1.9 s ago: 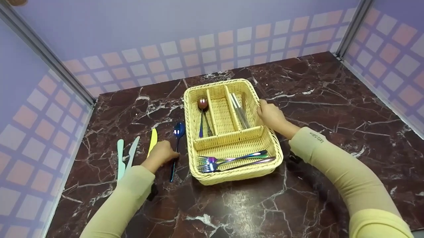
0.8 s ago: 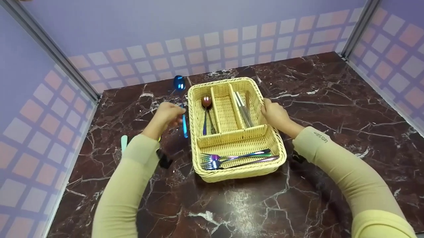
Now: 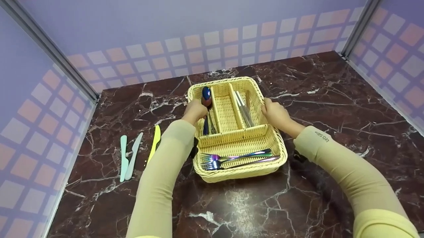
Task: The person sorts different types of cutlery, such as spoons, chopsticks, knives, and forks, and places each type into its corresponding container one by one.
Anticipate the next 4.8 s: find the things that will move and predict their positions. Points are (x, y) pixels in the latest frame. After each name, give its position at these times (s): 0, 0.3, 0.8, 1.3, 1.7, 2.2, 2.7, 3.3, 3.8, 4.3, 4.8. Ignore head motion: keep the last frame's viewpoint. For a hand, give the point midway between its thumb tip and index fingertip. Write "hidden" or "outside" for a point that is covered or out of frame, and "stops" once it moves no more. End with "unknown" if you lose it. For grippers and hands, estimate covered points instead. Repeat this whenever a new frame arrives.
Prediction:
shiny blue spoon: (207, 110) (211, 116) stops
mint green knife: (124, 159) (124, 159) (124, 159) (124, 159) (124, 159) (124, 159) (125, 156) (126, 155) (132, 111) (203, 89) (227, 106)
left hand: (203, 112) (207, 112) (211, 118) (208, 112) (200, 99) (131, 118) unknown

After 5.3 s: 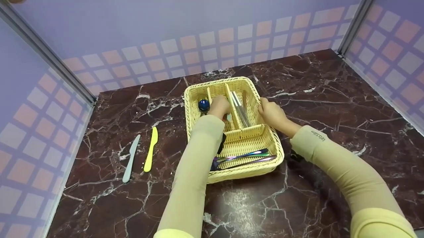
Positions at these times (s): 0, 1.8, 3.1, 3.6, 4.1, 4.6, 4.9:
gray-blue knife: (131, 159) hidden (189, 91) (222, 104) (221, 117) stops

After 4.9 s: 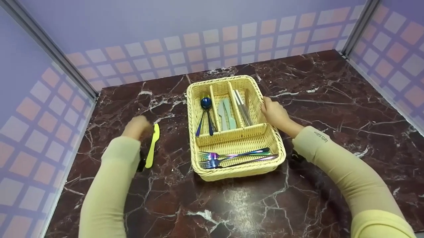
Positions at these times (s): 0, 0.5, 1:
yellow knife: (152, 145) (153, 145) (156, 133)
left hand: (150, 130) (150, 150) (154, 141)

